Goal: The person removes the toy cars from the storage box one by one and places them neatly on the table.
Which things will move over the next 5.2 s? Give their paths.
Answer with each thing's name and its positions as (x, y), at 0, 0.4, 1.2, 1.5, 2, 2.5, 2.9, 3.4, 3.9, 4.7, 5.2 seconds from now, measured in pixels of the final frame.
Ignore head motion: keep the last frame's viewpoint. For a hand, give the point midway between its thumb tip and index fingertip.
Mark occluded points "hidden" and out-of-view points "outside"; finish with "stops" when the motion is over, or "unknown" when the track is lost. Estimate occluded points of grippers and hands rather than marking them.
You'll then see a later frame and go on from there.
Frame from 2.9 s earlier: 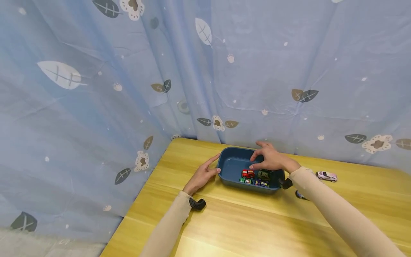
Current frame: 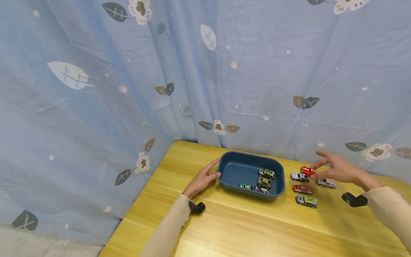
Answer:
red toy car: (308, 171) (330, 185) (331, 195) stops
right hand: (309, 172) (332, 188) (334, 198) (332, 198) (331, 196) (328, 195) (309, 176) (272, 172) (249, 186) (245, 188) (244, 188)

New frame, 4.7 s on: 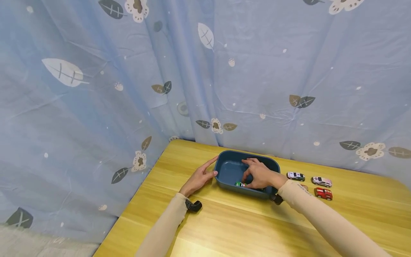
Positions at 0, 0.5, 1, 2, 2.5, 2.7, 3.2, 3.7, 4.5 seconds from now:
green and white toy car: (241, 184) (241, 185) (241, 183) (273, 165) (296, 170) (307, 174) (326, 188) (333, 203) (329, 207)
right hand: (242, 186) (241, 186) (240, 183) (273, 166) (296, 171) (306, 175) (327, 191) (334, 204) (330, 208)

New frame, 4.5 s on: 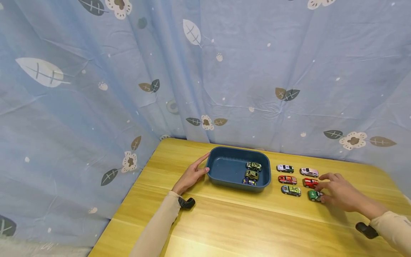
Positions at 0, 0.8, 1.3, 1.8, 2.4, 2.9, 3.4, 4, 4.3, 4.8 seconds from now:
right hand: (317, 197) (315, 198) (313, 188) (291, 162) (263, 164) (256, 165) (254, 168) (253, 168) (252, 168) (253, 159)

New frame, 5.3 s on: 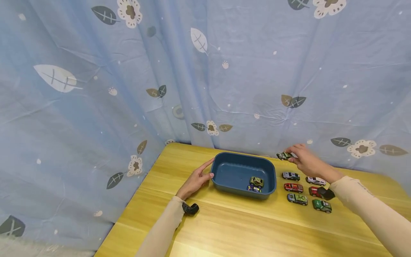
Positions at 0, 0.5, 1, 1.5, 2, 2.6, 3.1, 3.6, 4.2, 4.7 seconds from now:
green camouflage toy sedan: (284, 156) (324, 167) (340, 180) (343, 184) stops
right hand: (285, 157) (325, 168) (342, 181) (346, 186) (345, 185) (344, 186) (344, 186) (343, 185) (317, 167) (287, 171)

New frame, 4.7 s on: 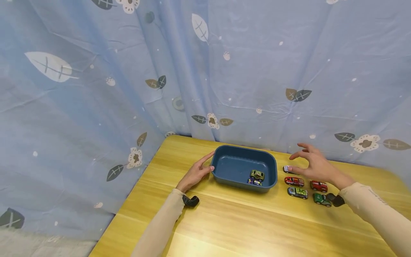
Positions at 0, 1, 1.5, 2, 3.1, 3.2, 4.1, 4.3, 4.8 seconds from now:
olive toy SUV: (257, 175) (256, 174) (256, 174) (256, 173) (294, 159) (302, 161) (343, 187) (346, 189) (349, 191)
right hand: (288, 166) (256, 175) (256, 175) (256, 175) (294, 160) (303, 162) (344, 188) (346, 190) (350, 191)

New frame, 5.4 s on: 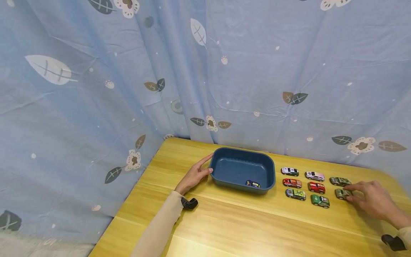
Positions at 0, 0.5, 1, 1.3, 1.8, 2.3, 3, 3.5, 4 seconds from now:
right hand: (345, 194) (347, 194) (327, 177) (297, 175) (265, 169) (254, 179) (253, 186) stops

